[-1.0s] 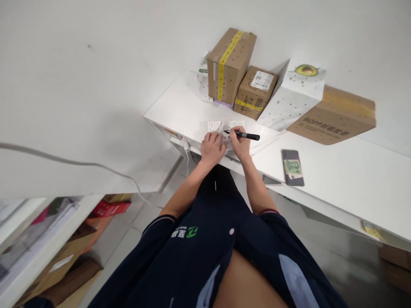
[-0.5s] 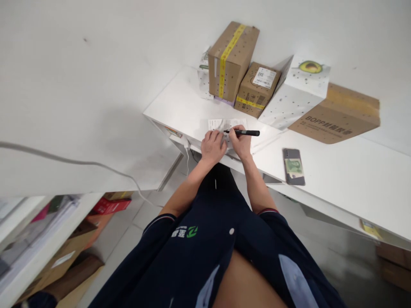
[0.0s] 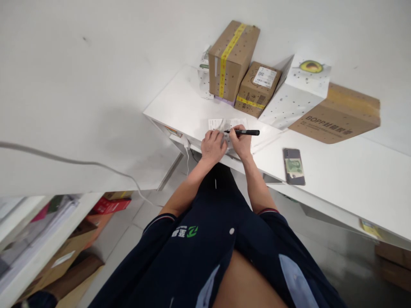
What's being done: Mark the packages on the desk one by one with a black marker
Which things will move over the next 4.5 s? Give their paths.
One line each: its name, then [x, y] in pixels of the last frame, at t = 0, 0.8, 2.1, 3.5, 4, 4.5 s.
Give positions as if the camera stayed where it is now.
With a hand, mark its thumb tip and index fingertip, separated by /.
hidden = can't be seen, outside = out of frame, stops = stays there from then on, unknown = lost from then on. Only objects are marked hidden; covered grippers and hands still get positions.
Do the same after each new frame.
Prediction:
black marker: [243, 132] hidden [252, 143] stops
smartphone with banknote in its case: [293, 167] [293, 167] [289, 166] [228, 156] [226, 155] [240, 152]

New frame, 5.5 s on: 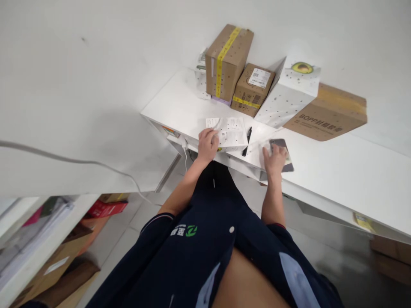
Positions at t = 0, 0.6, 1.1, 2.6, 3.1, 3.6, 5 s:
black marker: [247, 141] [252, 139] [257, 132] [249, 125] [252, 126] [258, 131] [261, 147]
white dotted avocado box: [226, 133] [222, 133] [221, 132] [168, 64] stops
white dotted avocado box: [202, 74] [202, 74] [202, 74] [202, 74] [194, 68] hidden [230, 139]
left hand: [217, 137]/[218, 134] [200, 136]/[194, 135] [210, 139]/[210, 145] [203, 100]/[189, 78] [202, 92]/[186, 72] unknown
right hand: [264, 149]/[271, 144] [248, 146]/[252, 137] [252, 143]/[255, 136] [250, 143]/[254, 138] [251, 143]/[255, 137] [253, 143]/[259, 135] [256, 147]/[255, 145]

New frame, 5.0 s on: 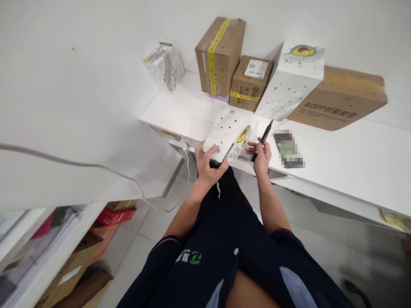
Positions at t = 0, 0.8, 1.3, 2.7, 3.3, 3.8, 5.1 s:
black marker: [263, 140] [260, 139] [261, 141] [242, 130] [246, 120] [237, 122] [236, 122]
white dotted avocado box: [230, 136] [225, 117] [222, 131] [223, 148] [214, 142] stops
left hand: [225, 158]/[217, 148] [224, 139]/[223, 125] [231, 159]/[237, 154] [211, 140]/[213, 135] [222, 142]/[220, 136] [218, 140]/[215, 132] [217, 140]/[215, 133]
right hand: [259, 142]/[258, 140] [255, 143]/[255, 141] [257, 143]/[258, 138] [224, 126]/[229, 127] [225, 117]/[228, 120] [218, 124]/[220, 126] [219, 125]/[220, 128]

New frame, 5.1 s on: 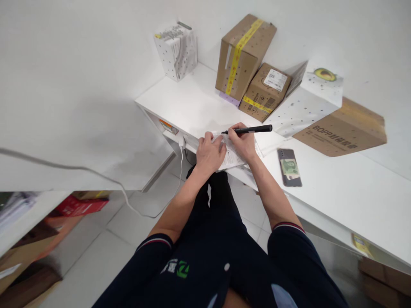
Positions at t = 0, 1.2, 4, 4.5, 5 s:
black marker: [248, 130] [260, 146] stops
smartphone with banknote in its case: [290, 168] [288, 165] [255, 164] [292, 168] [292, 174]
white dotted avocado box: [228, 151] [228, 151] [228, 151] [235, 150] [196, 119]
left hand: [223, 144]/[222, 136] [226, 150]/[223, 139] [232, 154]/[226, 141] [219, 153]/[212, 150] [191, 140]/[179, 131]
right hand: [230, 129]/[230, 133] [274, 161]/[292, 154] [270, 159]/[248, 151] [284, 170]/[300, 163] [276, 160]/[281, 156]

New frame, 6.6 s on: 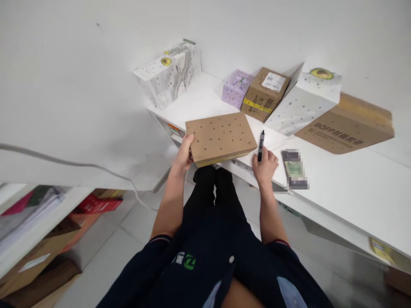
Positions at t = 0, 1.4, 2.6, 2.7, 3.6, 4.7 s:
black marker: [261, 145] hidden [260, 156] [260, 156] hidden [277, 141]
right hand: [256, 156]/[263, 148] [253, 154]/[258, 141] [248, 158]/[246, 156] [248, 158]/[246, 157] [272, 155]/[273, 138] [279, 142]/[275, 134]

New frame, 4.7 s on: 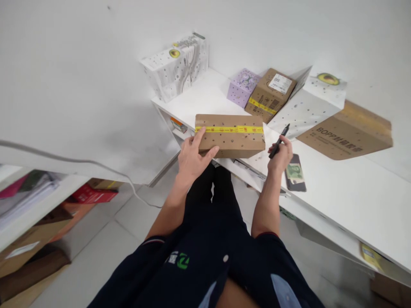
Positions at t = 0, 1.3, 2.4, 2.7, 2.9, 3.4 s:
black marker: [279, 141] [264, 121] [284, 131] [281, 144] [265, 148] [263, 148]
left hand: [218, 147]/[203, 129] [219, 137]/[206, 125] stops
right hand: [281, 142]/[278, 134] [245, 113]/[245, 118] [276, 116]/[272, 117] [278, 139]/[278, 131] [268, 149]/[266, 140] [281, 166]/[301, 163]

